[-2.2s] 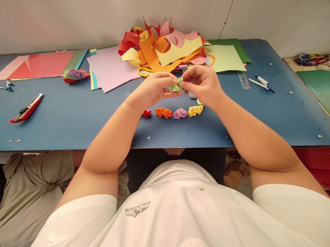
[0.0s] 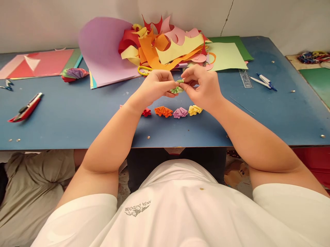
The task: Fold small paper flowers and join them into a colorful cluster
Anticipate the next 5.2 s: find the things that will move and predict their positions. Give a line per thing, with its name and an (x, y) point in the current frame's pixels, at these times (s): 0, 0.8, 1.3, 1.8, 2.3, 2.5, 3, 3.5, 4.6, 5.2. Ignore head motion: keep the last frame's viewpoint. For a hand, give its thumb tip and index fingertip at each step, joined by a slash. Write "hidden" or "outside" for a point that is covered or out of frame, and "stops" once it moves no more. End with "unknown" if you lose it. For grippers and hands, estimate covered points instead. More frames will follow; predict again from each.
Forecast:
left hand: (182, 84)/(170, 87) (185, 82)/(172, 86) (183, 85)/(173, 86) (186, 82)/(176, 87) (183, 83)/(174, 91) (182, 83)/(174, 91) (188, 78)/(176, 84) (190, 82)/(175, 87) (189, 81)/(179, 85) (185, 81)/(178, 85)
right hand: (174, 85)/(177, 81) (174, 80)/(175, 82) (177, 87)/(177, 86) (173, 78)/(177, 80) (172, 86)/(177, 83) (173, 83)/(176, 84) (176, 79)/(175, 83) (174, 82)/(178, 86) (176, 87)/(184, 84) (174, 86)/(176, 82)

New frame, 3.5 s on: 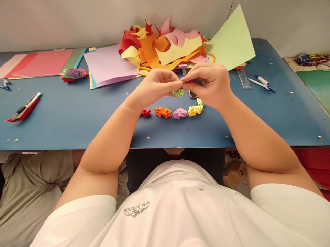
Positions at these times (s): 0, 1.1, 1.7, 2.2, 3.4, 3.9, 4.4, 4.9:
green folded paper flower: (178, 91) (179, 89) (178, 89) (179, 87) (178, 82) (176, 84) (179, 75) (179, 79)
left hand: (190, 83)/(175, 87) (189, 82)/(179, 86) (185, 82)/(178, 86) (183, 81)/(178, 82) (180, 72)/(183, 78) (181, 71)/(174, 79) (182, 81)/(179, 73) (185, 90)/(176, 80)
right hand: (174, 83)/(178, 87) (176, 88)/(184, 85) (174, 87)/(176, 83) (173, 83)/(179, 83) (171, 88)/(178, 83) (172, 85)/(178, 85) (174, 85)/(177, 77) (176, 83)/(180, 82)

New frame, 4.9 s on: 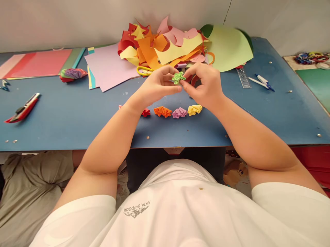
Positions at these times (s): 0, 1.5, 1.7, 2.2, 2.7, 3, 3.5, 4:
green folded paper flower: (178, 78) (172, 83) (173, 82) (172, 80) (172, 81) (170, 82) (176, 84) (177, 86)
left hand: (184, 90)/(175, 79) (182, 84)/(172, 82) (182, 84)/(174, 81) (178, 78)/(173, 79) (180, 83)/(178, 78) (181, 82)/(174, 81) (183, 77)/(175, 80) (186, 79)/(174, 79)
right hand: (175, 83)/(179, 81) (171, 84)/(179, 82) (173, 81)/(180, 79) (173, 83)/(179, 76) (176, 85)/(178, 79) (173, 81)/(178, 79) (174, 80)/(174, 81) (179, 77)/(175, 81)

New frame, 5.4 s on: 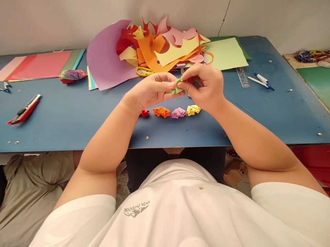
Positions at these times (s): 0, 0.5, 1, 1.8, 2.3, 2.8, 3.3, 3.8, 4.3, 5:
left hand: (182, 82)/(172, 85) (180, 77)/(168, 82) (182, 85)/(173, 83) (182, 86)/(177, 82) (180, 86)/(175, 79) (181, 84)/(174, 80) (179, 83)/(173, 81) (179, 86)/(172, 84) (179, 90)/(172, 85) (178, 85)/(170, 83)
right hand: (172, 82)/(177, 83) (177, 79)/(176, 83) (174, 81)/(174, 83) (171, 80)/(177, 83) (173, 81)/(175, 80) (176, 83)/(174, 82) (173, 85)/(177, 79) (172, 87)/(173, 83) (173, 84)/(175, 81) (172, 85)/(171, 88)

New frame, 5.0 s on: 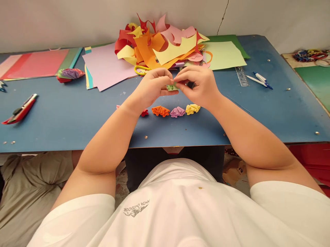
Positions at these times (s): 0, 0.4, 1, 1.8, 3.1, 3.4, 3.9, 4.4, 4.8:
green folded paper flower: (172, 87) (172, 89) (171, 89) (176, 70) (146, 53) (168, 87) (173, 98) stops
green folded paper flower: hidden hidden hidden hidden (203, 103) (201, 96) (180, 100) stops
black smartphone: (192, 83) (192, 83) (192, 83) (192, 83) (192, 83) (192, 83) (192, 83) (192, 79) (197, 76)
left hand: (177, 84)/(169, 82) (176, 86)/(172, 85) (178, 85)/(169, 84) (179, 82)/(171, 75) (160, 64)/(145, 57) (163, 92)/(170, 87) (164, 92)/(174, 91) (162, 82)/(160, 82) (146, 74)/(149, 72)
right hand: (172, 84)/(171, 87) (168, 87)/(173, 86) (167, 88)/(172, 88) (173, 72)/(174, 70) (201, 104)/(201, 98) (200, 97)/(198, 90) (182, 89)/(182, 88) (186, 95)/(194, 79) (193, 92)/(204, 78)

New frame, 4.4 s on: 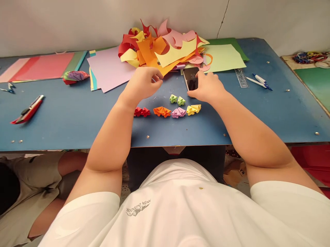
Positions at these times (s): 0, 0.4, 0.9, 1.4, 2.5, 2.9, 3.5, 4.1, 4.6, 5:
purple folded paper flower: (178, 113) (178, 113) (178, 113) (178, 113) (176, 77) (175, 77) (174, 75) (175, 81) stops
black smartphone: (192, 81) (197, 77) (210, 74) stops
left hand: (164, 84)/(162, 83) (148, 76)/(151, 74) (160, 116)/(161, 103) (172, 116)/(173, 108) (178, 66)/(177, 77) (176, 68)/(174, 73) (177, 78)/(173, 74) (179, 75)/(175, 82) (176, 79)/(176, 83) (181, 78)/(178, 82)
right hand: (187, 96)/(195, 80) (194, 94)/(204, 79) (182, 98)/(182, 96) (186, 116)/(181, 111) (175, 84)/(175, 82) (174, 84)/(173, 83) (172, 82)/(174, 82) (174, 85)/(174, 83) (173, 86)/(172, 87) (177, 86)/(175, 85)

